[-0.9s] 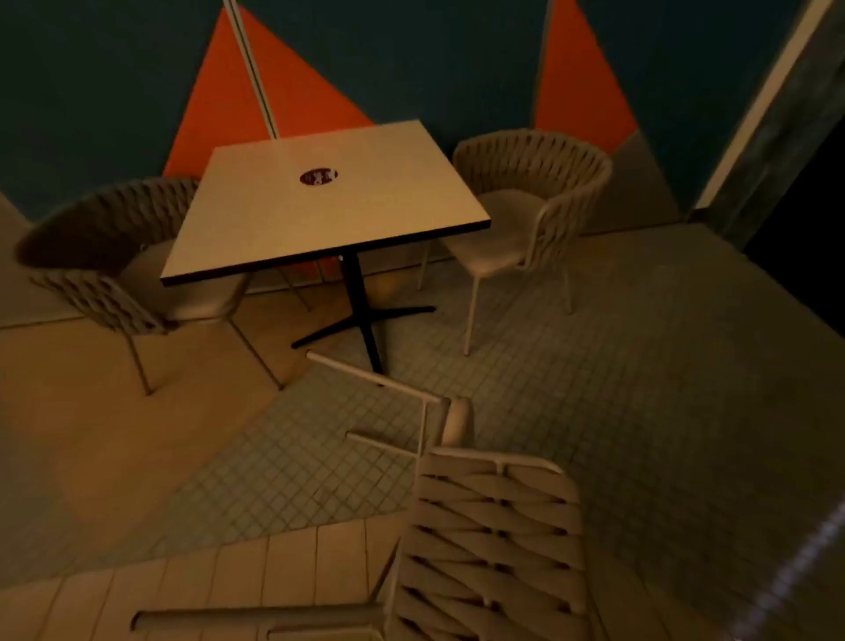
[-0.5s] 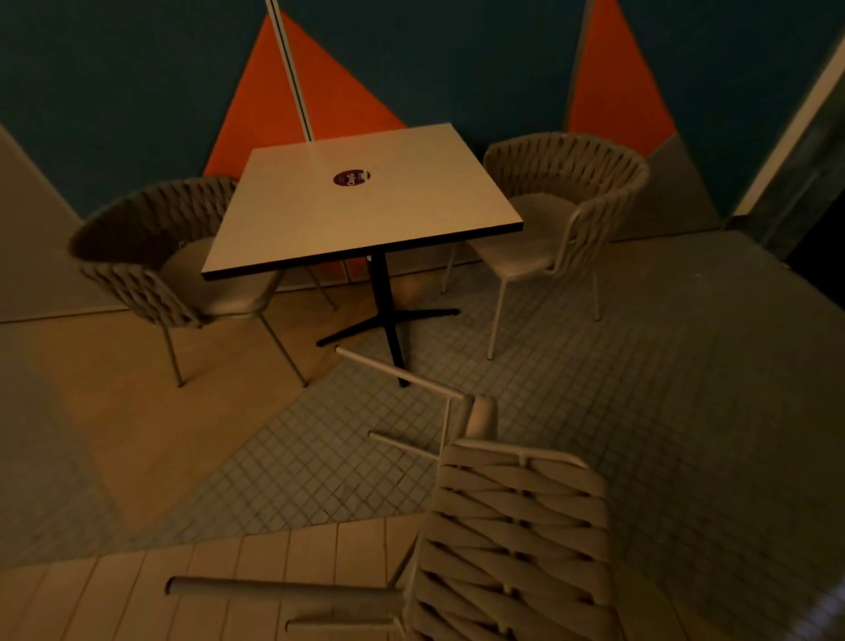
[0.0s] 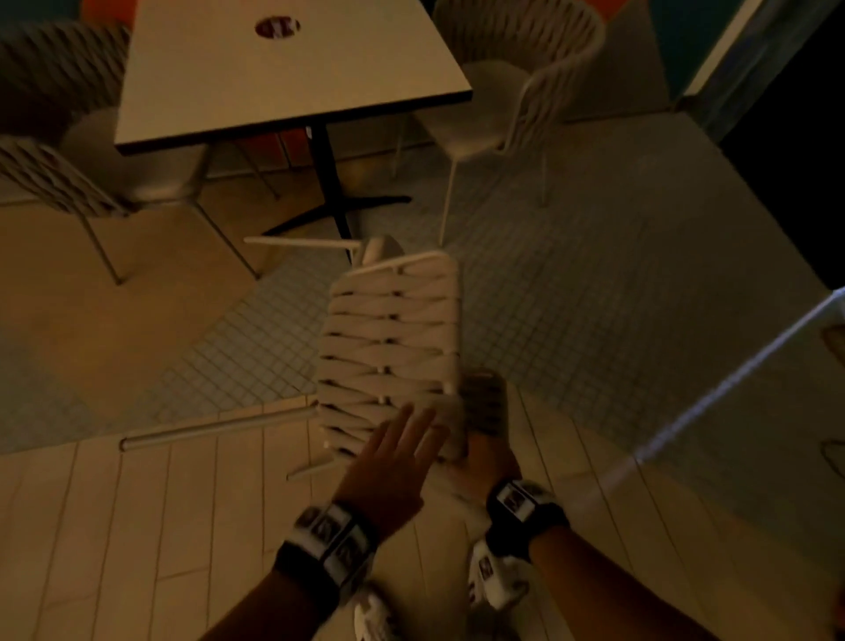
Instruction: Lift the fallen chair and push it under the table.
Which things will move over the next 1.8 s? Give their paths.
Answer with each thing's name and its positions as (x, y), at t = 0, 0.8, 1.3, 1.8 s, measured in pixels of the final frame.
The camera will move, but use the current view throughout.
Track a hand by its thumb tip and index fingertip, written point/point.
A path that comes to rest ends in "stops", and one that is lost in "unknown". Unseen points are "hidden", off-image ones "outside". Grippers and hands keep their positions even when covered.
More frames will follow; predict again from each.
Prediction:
beige woven-back chair: (393, 363) (357, 369) (332, 371) (344, 396)
left hand: (416, 509)/(433, 437) (320, 451)/(327, 409) (230, 496)/(251, 441) (213, 518)/(236, 466)
right hand: (440, 456)/(452, 441) (476, 534)/(465, 449) (442, 450)/(445, 456) (414, 509)/(422, 521)

